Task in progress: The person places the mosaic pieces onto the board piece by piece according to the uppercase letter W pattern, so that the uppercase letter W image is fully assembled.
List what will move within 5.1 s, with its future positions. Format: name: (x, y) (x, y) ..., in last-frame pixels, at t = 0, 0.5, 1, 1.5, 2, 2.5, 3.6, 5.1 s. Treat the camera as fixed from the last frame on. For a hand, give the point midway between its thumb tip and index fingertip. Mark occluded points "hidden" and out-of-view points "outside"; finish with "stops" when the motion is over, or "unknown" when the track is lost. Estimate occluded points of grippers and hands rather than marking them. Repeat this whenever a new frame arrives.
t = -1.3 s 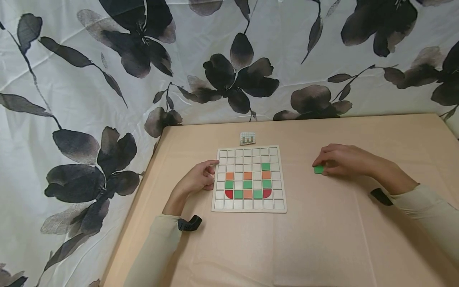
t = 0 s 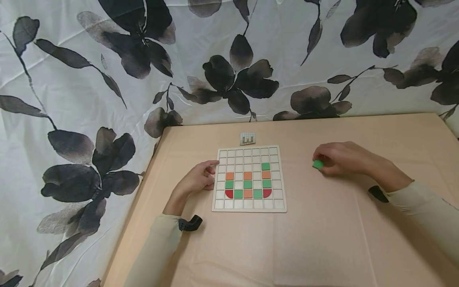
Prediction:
green square mosaic tile: (318, 164) (313, 163) (303, 161) (293, 160) (284, 159) (274, 159) (248, 164) (231, 167)
right hand: (319, 166) (313, 165) (303, 163) (292, 160) (283, 160) (273, 160) (247, 164) (229, 168)

